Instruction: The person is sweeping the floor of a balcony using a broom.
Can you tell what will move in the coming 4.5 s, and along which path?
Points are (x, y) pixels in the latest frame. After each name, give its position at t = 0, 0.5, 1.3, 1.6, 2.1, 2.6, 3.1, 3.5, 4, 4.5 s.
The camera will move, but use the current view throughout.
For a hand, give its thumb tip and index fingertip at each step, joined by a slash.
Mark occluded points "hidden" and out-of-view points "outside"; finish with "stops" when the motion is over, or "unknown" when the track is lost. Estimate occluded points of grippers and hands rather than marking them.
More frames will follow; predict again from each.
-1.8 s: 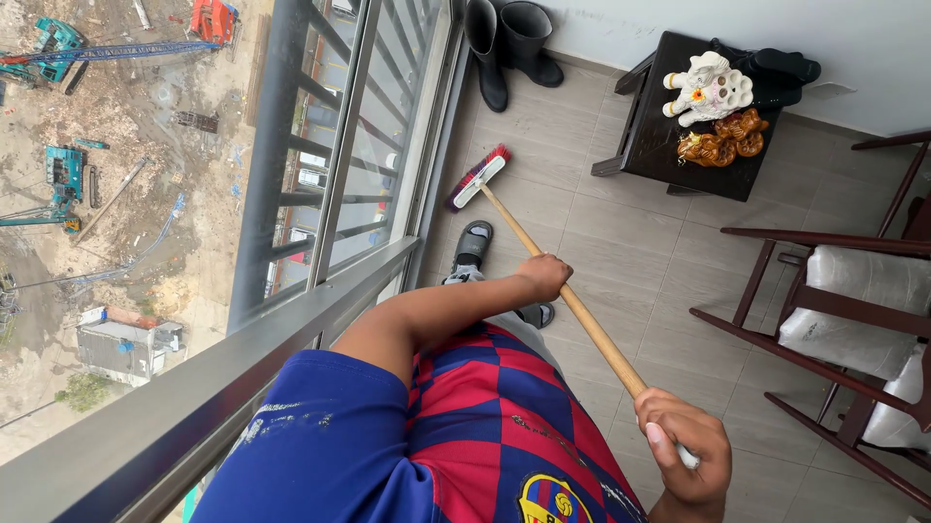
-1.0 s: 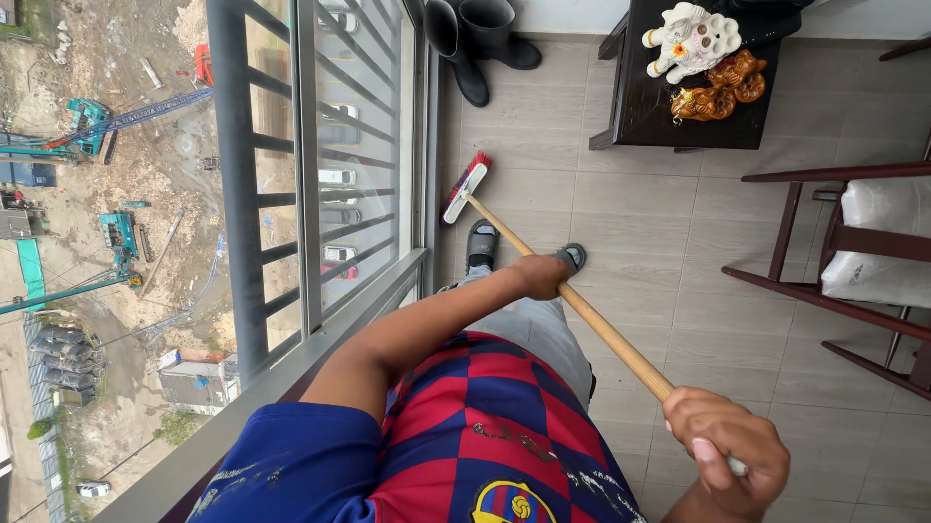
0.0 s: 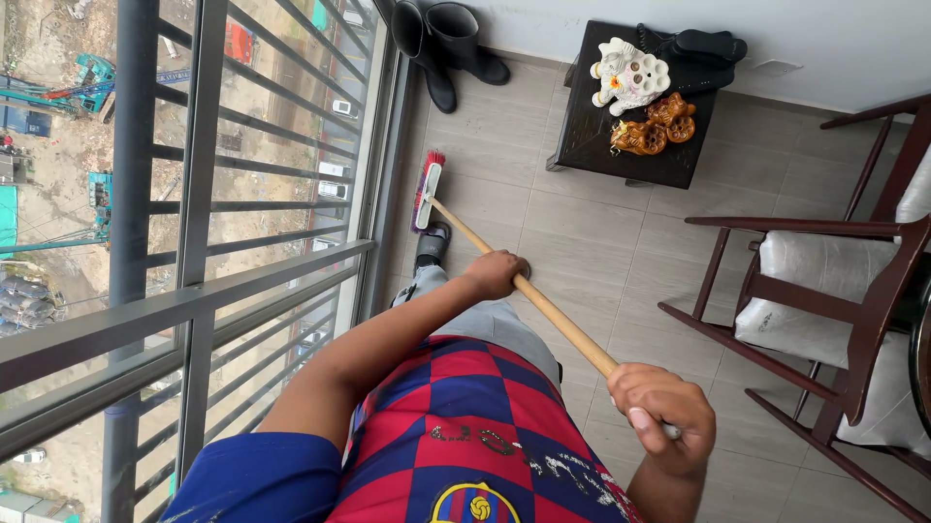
wooden-handled broom with red and purple bristles: (531, 292) (586, 314) (512, 276) (498, 257) (510, 271) (497, 244) (466, 242) (460, 245) (525, 257) (466, 243)
left hand: (514, 283)/(520, 279) (566, 304)/(572, 305) (512, 268)/(517, 262) (500, 248)/(507, 246) (518, 266)/(529, 265) (502, 236)/(515, 233) (486, 240)/(496, 236) (469, 242)/(477, 236) (530, 253)/(539, 252) (475, 237)/(481, 232)
right hand: (633, 415)/(649, 426) (701, 427)/(713, 455) (599, 397)/(621, 406) (555, 327)/(570, 351) (590, 369)/(593, 401) (562, 326)/(577, 361) (508, 330)/(534, 357) (502, 306)/(530, 330) (606, 346)/(619, 380) (516, 310)/(540, 330)

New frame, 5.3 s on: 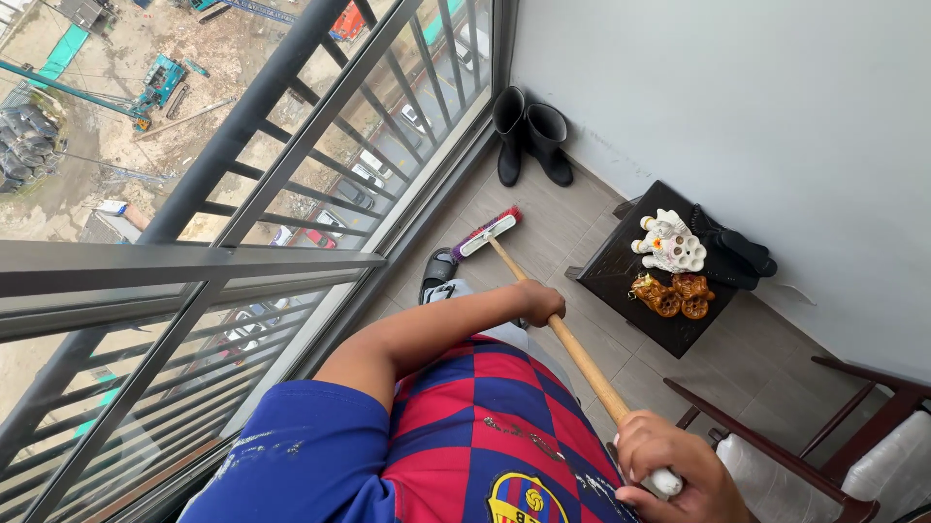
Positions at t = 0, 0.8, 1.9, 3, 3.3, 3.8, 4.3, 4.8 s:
wooden-handled broom with red and purple bristles: (560, 328) (567, 335) (592, 362) (578, 383) (559, 317) (532, 286) (532, 256) (519, 261)
left hand: (543, 319)/(550, 323) (558, 331)/(561, 332) (566, 349)/(572, 353) (557, 374)/(559, 378) (536, 317)/(539, 318) (510, 292)/(513, 296) (507, 261)/(512, 265) (499, 267)/(504, 273)
right hand: (621, 485)/(647, 474) (613, 449)/(632, 471) (650, 503)/(662, 518) (569, 520)/outside (544, 432)/(545, 461) (520, 361)/(515, 380) (509, 322)/(511, 347) (505, 324)/(501, 345)

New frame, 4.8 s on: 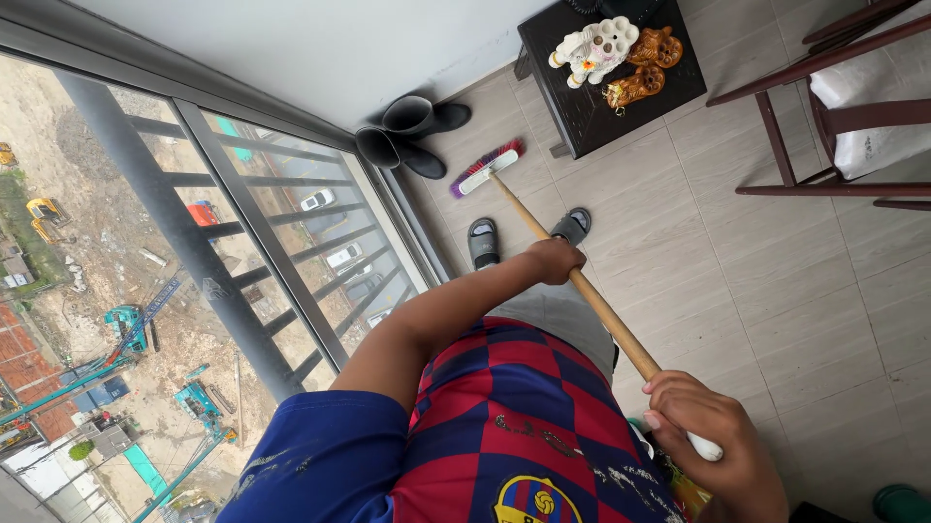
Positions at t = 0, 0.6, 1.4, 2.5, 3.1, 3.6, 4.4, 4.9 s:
wooden-handled broom with red and purple bristles: (582, 283) (572, 290) (608, 296) (604, 270) (635, 286) (599, 276) (649, 288) (559, 252)
left hand: (566, 273)/(574, 272) (554, 280)/(558, 276) (583, 288)/(588, 283) (569, 254)/(572, 251) (604, 273)/(608, 273) (566, 261)/(571, 257) (619, 278)/(624, 273) (531, 241)/(536, 237)
right hand: (644, 413)/(659, 430) (657, 441)/(679, 461) (700, 434)/(712, 443) (734, 366)/(737, 386) (769, 394)/(770, 418) (706, 372)/(719, 388) (792, 392)/(782, 416) (641, 342)/(649, 358)

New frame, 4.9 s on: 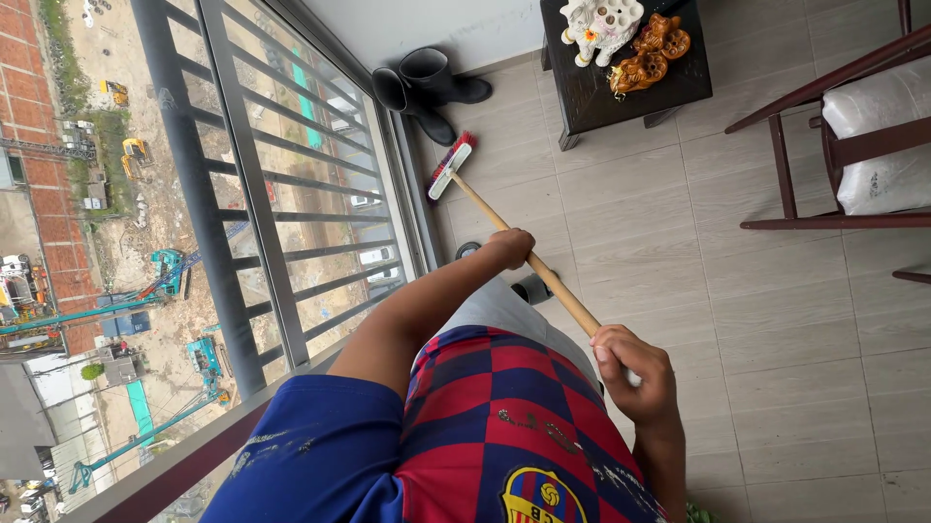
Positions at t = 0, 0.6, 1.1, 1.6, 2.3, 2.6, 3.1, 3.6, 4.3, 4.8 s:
wooden-handled broom with red and purple bristles: (540, 267) (612, 311) (568, 312) (603, 327) (556, 305) (563, 321) (516, 275) (551, 332) (466, 286) (515, 311)
left hand: (520, 261)/(525, 257) (595, 301)/(600, 299) (550, 300)/(554, 298) (592, 315)/(596, 312) (551, 292)/(557, 293) (564, 311)/(569, 310) (513, 260)/(521, 260) (551, 322)/(558, 325) (476, 292)/(466, 278) (517, 319)/(513, 301)
right hand: (600, 351)/(607, 370) (721, 433)/(727, 470) (641, 418)/(653, 438) (678, 457)/(708, 499) (636, 419)/(628, 456) (651, 462)/(635, 508) (544, 390)/(534, 410) (588, 480)/(597, 508) (507, 444)/(512, 447) (701, 507)/(660, 501)

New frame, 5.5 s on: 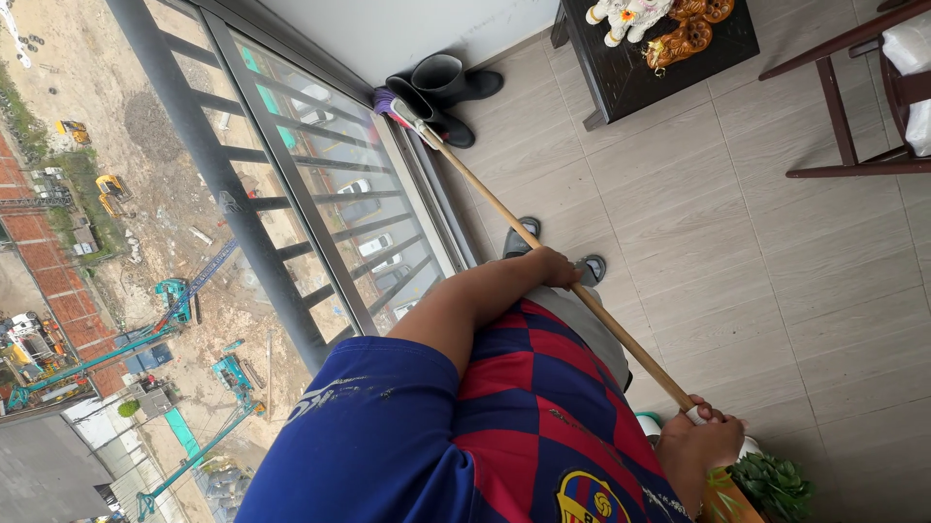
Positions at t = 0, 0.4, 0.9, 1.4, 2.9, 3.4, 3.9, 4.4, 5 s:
wooden-handled broom with red and purple bristles: (583, 295) (587, 301) (604, 292) (597, 300) (616, 276) (645, 291) (580, 271) (648, 297) (578, 243)
left hand: (573, 291)/(571, 281) (574, 292)/(572, 289) (591, 291)/(592, 275) (581, 295)/(580, 284) (602, 279)/(607, 261) (638, 293)/(628, 292) (569, 269)/(571, 269) (633, 294)/(636, 292) (563, 237)/(565, 233)
right hand: (744, 427)/(725, 424) (741, 432)/(726, 431) (825, 453)/(795, 447) (779, 435)/(754, 436) (861, 417)/(811, 433) (831, 436)/(808, 468) (697, 377)/(697, 356) (791, 425)/(772, 428) (709, 328)/(697, 336)

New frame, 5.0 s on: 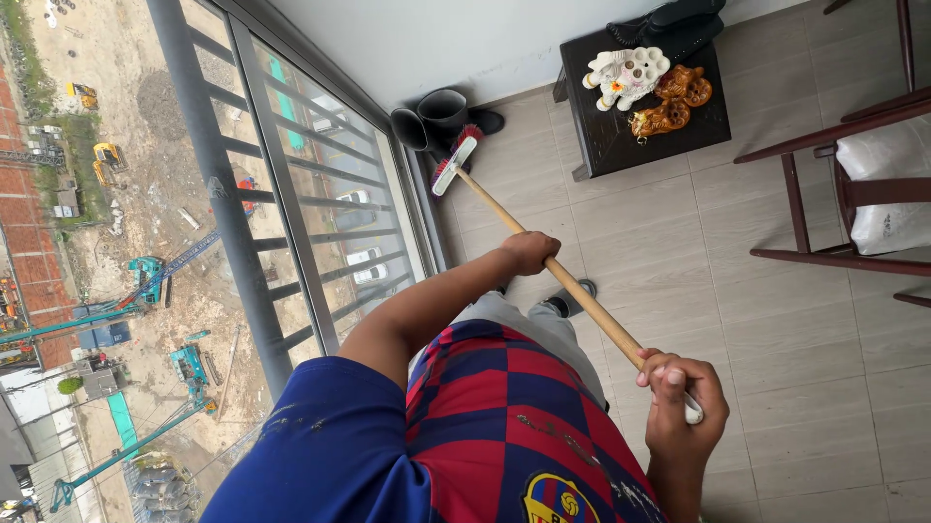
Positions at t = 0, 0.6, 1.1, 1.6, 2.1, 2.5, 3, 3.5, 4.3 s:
wooden-handled broom with red and purple bristles: (560, 272) (627, 299) (603, 255) (622, 243) (585, 199) (622, 197) (653, 228) (643, 197) (616, 253)
left hand: (546, 264)/(548, 261) (610, 297)/(615, 292) (579, 244)/(581, 234) (605, 239)/(608, 227) (570, 209)/(565, 191) (609, 201)/(608, 185) (639, 232)/(643, 225) (626, 201)/(631, 199) (599, 248)/(606, 241)
right hand: (674, 367)/(662, 374) (792, 395)/(772, 400) (795, 280)/(776, 292) (859, 251)/(832, 252) (729, 123)/(721, 153) (836, 125)/(806, 147) (899, 170)/(862, 207) (888, 134)/(853, 164) (835, 239)/(803, 270)

